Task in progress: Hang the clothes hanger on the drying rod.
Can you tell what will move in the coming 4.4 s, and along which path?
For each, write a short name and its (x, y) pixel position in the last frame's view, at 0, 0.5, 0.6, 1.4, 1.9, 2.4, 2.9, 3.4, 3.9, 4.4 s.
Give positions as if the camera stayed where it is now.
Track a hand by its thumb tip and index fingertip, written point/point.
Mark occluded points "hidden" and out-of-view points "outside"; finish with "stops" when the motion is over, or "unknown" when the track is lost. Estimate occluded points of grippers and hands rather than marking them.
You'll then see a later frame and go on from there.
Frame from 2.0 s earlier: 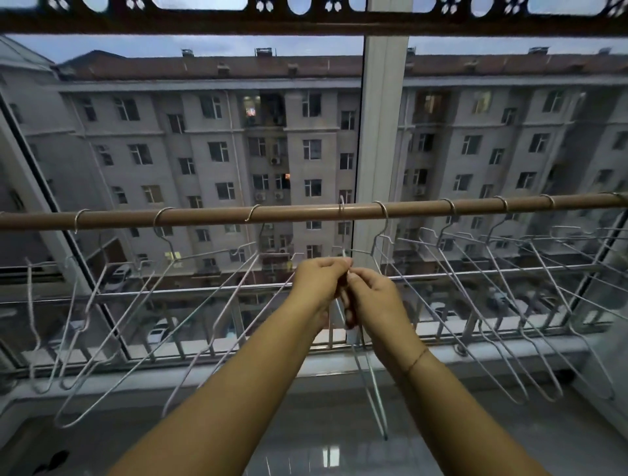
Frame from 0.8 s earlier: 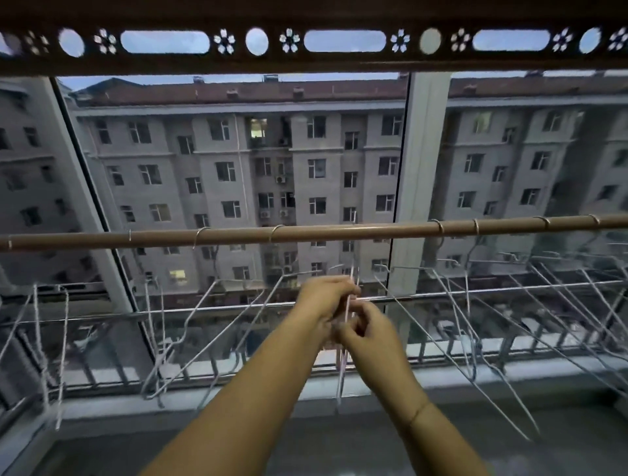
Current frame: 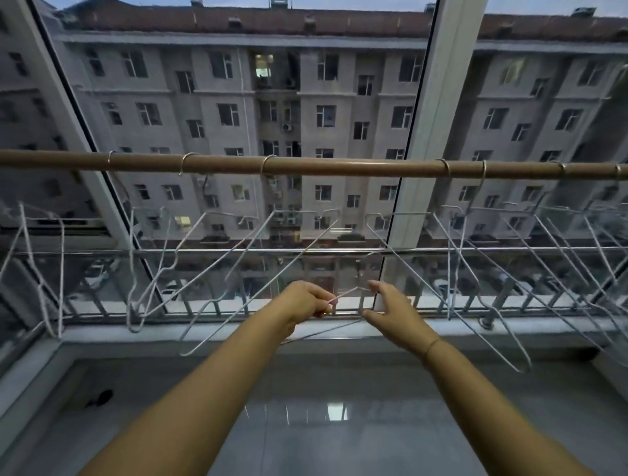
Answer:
lilac-pink wire hanger: (339, 309) (382, 368) (387, 359) (388, 292) (372, 268) stops
light pink wire hanger: (177, 265) (177, 265) (177, 265) (177, 265) (177, 265) (177, 265) (184, 262) (195, 268) (201, 298) (229, 313)
left hand: (323, 309)/(334, 304) (340, 297)/(331, 307) (356, 295)/(357, 317) (383, 219)/(393, 224) (327, 228)/(339, 232) (167, 208)/(179, 204) (194, 229)/(199, 230) (200, 240)/(211, 236) (186, 280)/(201, 285) (222, 263)/(217, 251)
right hand: (362, 310)/(366, 281) (383, 349)/(373, 357) (384, 341)/(370, 344) (384, 258)/(367, 260) (383, 253)/(382, 236) (178, 250)/(191, 221) (162, 260)/(151, 262) (201, 253)/(187, 264) (225, 309)/(231, 293) (234, 298)/(218, 302)

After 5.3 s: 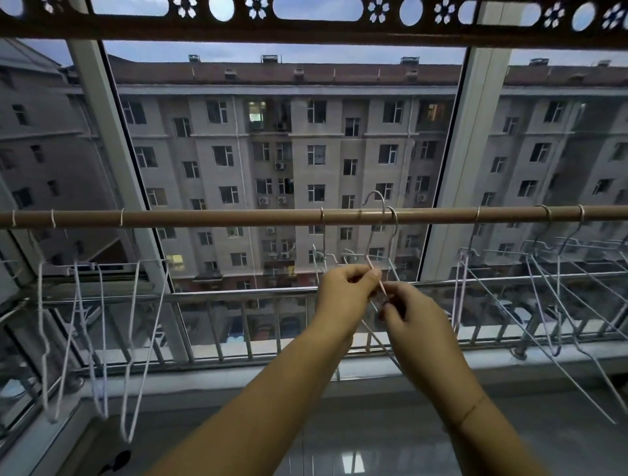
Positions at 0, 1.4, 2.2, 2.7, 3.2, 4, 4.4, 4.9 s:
light pink wire hanger: (383, 319) hidden (344, 294) (344, 294) (344, 294) (344, 294) hidden hidden
white wire hanger: (142, 339) (140, 333) (211, 314) (233, 338) (265, 324) (254, 311) stops
lavender wire hanger: (93, 334) (93, 334) (93, 334) (93, 334) (93, 334) (93, 334) (93, 334) (111, 342)
left hand: (377, 269)/(385, 273) (125, 261)/(128, 244) (216, 265)/(226, 260) (203, 330)/(217, 331) (236, 290)/(244, 296) (206, 267)/(216, 258) (25, 266)/(33, 241) (97, 271)/(109, 256)
right hand: (387, 301)/(370, 283) (116, 305)/(113, 308) (203, 274)/(192, 280) (247, 325)/(248, 315) (260, 316)/(241, 318) (244, 280)/(262, 260) (54, 318)/(73, 297) (71, 288)/(48, 292)

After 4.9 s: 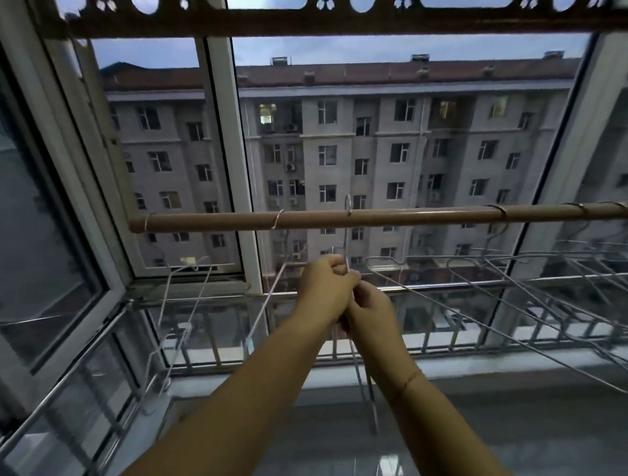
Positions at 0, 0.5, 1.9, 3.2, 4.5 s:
lavender wire hanger: (358, 339) (338, 355) (449, 345) (419, 316) (419, 316)
white wire hanger: (265, 309) (265, 309) (265, 309) (260, 328) (310, 408)
left hand: (356, 269)/(348, 254) (359, 313)/(362, 300) (435, 266)/(446, 265) (261, 291)/(271, 294) (267, 356)/(285, 360)
right hand: (338, 286)/(326, 289) (381, 312)/(375, 310) (447, 294)/(432, 287) (253, 358)/(256, 341) (326, 384)/(323, 387)

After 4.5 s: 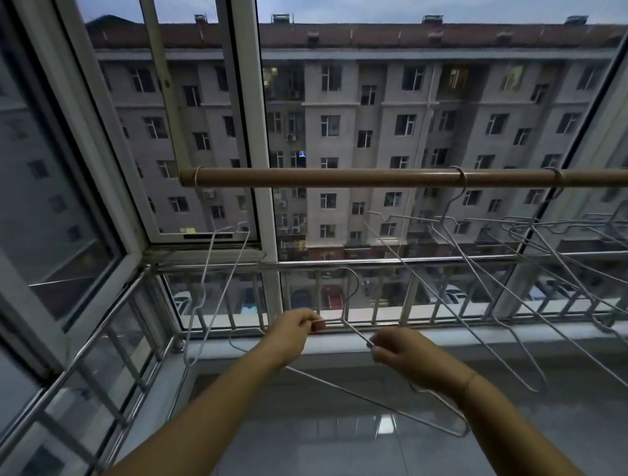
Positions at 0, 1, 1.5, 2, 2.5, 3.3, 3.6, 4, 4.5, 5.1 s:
lavender wire hanger: (456, 290) (456, 290) (456, 290) (456, 290) (456, 290) (366, 291) (361, 289) (357, 286) (363, 291) (421, 299)
white wire hanger: (348, 368) (327, 286) (304, 286) (286, 289) (285, 273) (294, 275) (300, 279) (279, 272) (274, 277) (307, 286)
white wire hanger: (214, 285) (214, 285) (232, 275) (229, 278) (202, 275) stops
left hand: (307, 318)/(324, 323) (209, 241)/(195, 232) (219, 259)/(228, 256) (213, 261)/(219, 253) (255, 237)/(242, 218) (283, 259)/(304, 263) (287, 258)/(307, 260) (273, 250)/(287, 255) (268, 250)/(278, 252) (417, 230)/(413, 215)
right hand: (370, 346)/(365, 348) (323, 255)/(307, 255) (302, 256)/(292, 247) (291, 254)/(279, 248) (376, 250)/(375, 228) (374, 263)/(371, 242) (364, 258)/(359, 238) (354, 255)/(346, 239) (357, 255)/(349, 239) (514, 235)/(512, 214)

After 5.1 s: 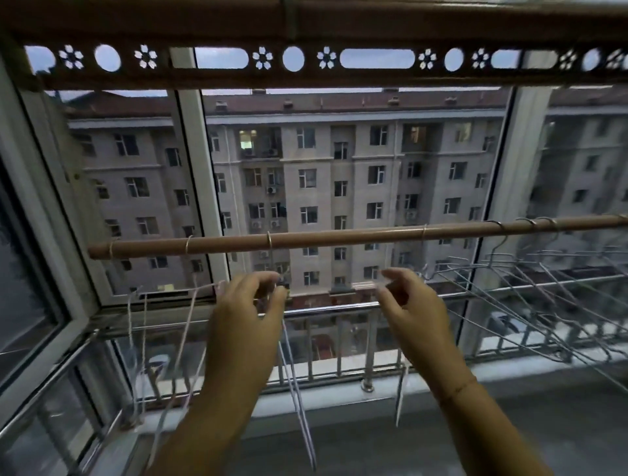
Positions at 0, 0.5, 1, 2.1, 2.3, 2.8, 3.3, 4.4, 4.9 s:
light pink wire hanger: hidden (547, 302) (547, 302) (547, 302) (547, 302) (547, 302) (547, 302) (448, 314) (442, 320)
white wire hanger: (407, 348) (424, 342) (396, 334) (332, 336) (337, 336) (330, 336) stops
pale blue wire hanger: hidden (510, 302) (473, 303) (400, 312) (395, 314) stops
pale green wire hanger: hidden hidden (593, 305) (593, 305) (593, 305) (593, 305) (568, 325) (522, 318) (513, 329)
left hand: (281, 287)/(281, 274) (424, 339)/(424, 348) (389, 323)/(399, 336) (336, 326)/(346, 341) (343, 328)/(351, 342) (365, 318)/(351, 306) (520, 292)/(516, 290) (444, 289)/(452, 288) (451, 297)/(441, 288)
right hand: (377, 284)/(378, 266) (452, 287)/(460, 277) (500, 296)/(497, 297) (398, 305)/(396, 310) (399, 309)/(396, 311) (434, 302)/(431, 302) (533, 286)/(540, 277) (494, 284)/(492, 284) (495, 290)/(487, 283)

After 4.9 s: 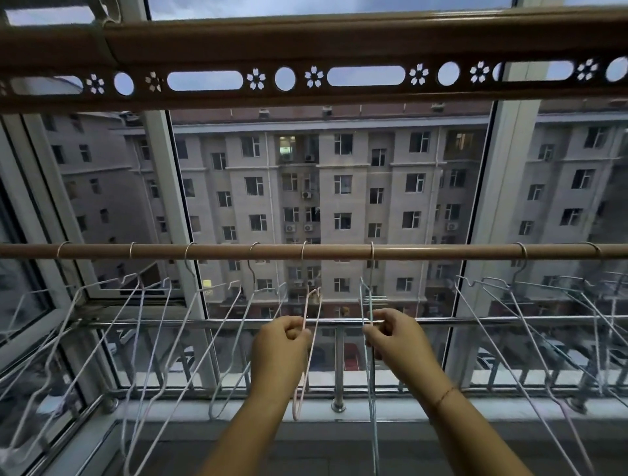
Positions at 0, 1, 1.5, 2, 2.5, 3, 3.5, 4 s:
pale green wire hanger: hidden (602, 356) (617, 345) (580, 356) (534, 355) (500, 355) (566, 359) (566, 359)
lilac-pink wire hanger: (525, 353) (525, 353) (534, 365) (481, 363) (456, 362) (445, 359) (466, 346) (466, 346)
light pink wire hanger: (307, 348) (316, 337) (316, 337) (316, 337) (316, 337) (316, 337) (316, 337) hidden
pale green wire hanger: (371, 368) (367, 349) (367, 349) (367, 349) (367, 349) (367, 349) (367, 349) hidden
left hand: (305, 325)/(304, 314) (451, 323)/(451, 312) (539, 343)/(530, 344) (464, 339)/(479, 350) (438, 337)/(455, 346) (436, 337)/(438, 341) (577, 304)/(574, 293) outside/(626, 343)
right hand: (365, 322)/(364, 314) (520, 316)/(519, 302) (607, 334)/(604, 325) (567, 332)/(562, 329) (522, 328)/(514, 320) (498, 331)/(493, 330) outside outside

